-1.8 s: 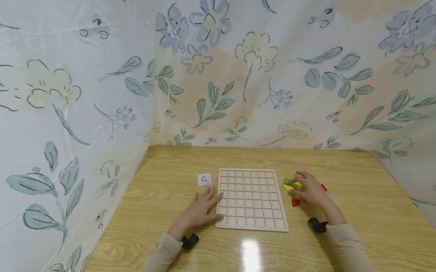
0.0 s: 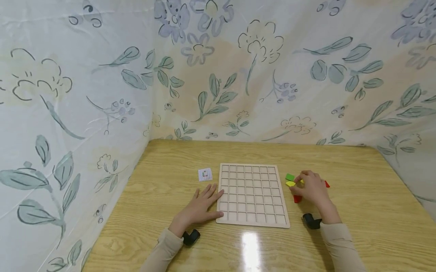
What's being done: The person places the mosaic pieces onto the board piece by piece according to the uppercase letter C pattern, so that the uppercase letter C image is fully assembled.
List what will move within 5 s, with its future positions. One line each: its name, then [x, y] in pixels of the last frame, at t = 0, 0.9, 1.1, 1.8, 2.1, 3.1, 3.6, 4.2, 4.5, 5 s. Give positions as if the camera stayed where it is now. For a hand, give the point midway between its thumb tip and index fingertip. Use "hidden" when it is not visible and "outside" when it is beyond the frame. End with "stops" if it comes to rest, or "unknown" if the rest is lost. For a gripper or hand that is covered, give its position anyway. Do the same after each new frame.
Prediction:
yellow quarter-circle mosaic piece: [290, 184] [279, 182] [274, 181] [262, 178] [256, 176] [243, 174] stops
right hand: [296, 187] [284, 184] [279, 183] [266, 179] [259, 177] [246, 176] [244, 177] [244, 178] [246, 178] [256, 178]

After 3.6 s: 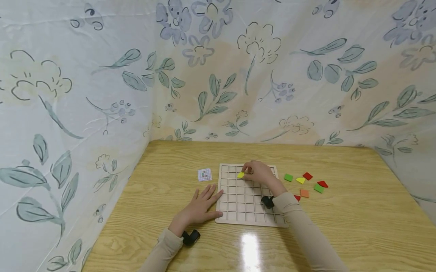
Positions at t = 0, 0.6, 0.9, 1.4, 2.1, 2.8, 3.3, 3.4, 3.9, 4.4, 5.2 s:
right hand: [244, 176] [244, 176] [246, 177] [256, 177] [277, 172] [296, 174] [306, 175] [306, 175] [310, 175] stops

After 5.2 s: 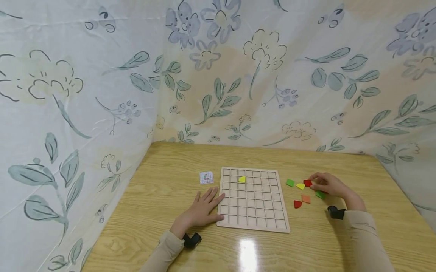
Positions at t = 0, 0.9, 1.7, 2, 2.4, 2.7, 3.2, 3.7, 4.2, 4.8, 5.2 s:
red square mosaic piece: [307, 183] [301, 177] [288, 174] [280, 175] [273, 175] [266, 175] [258, 175] [252, 176] [250, 178] stops
right hand: [313, 184] [306, 180] [292, 177] [284, 177] [277, 177] [270, 177] [262, 177] [256, 178] stops

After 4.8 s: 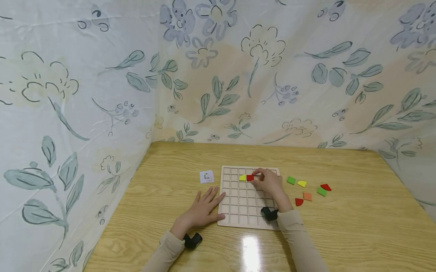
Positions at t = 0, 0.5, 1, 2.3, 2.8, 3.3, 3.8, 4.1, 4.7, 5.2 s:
right hand: [254, 178] [254, 179] [261, 178] [276, 174] [285, 176] [296, 182] [302, 185] [304, 185] [305, 185] [304, 182]

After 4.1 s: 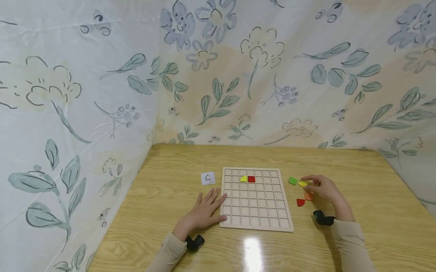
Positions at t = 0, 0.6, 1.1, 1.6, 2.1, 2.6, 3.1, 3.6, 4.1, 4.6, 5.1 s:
yellow quarter-circle mosaic piece: [302, 184] [303, 183] [302, 180] [298, 177] [292, 177] [285, 177] [277, 177] [271, 177] [266, 177] [263, 177] [263, 179]
right hand: [306, 185] [306, 184] [305, 181] [300, 179] [295, 179] [287, 179] [279, 179] [273, 179] [267, 179] stops

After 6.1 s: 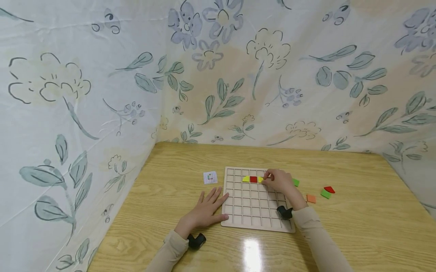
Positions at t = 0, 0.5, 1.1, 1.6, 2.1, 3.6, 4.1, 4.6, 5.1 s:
green square mosaic piece: [296, 183] [296, 183] [296, 183] [296, 183] [296, 183] [294, 182] [290, 182] [283, 183] [277, 182]
right hand: [266, 181] [270, 182] [280, 182] [288, 182] [295, 183] [299, 183] [294, 183] [287, 184] [280, 184]

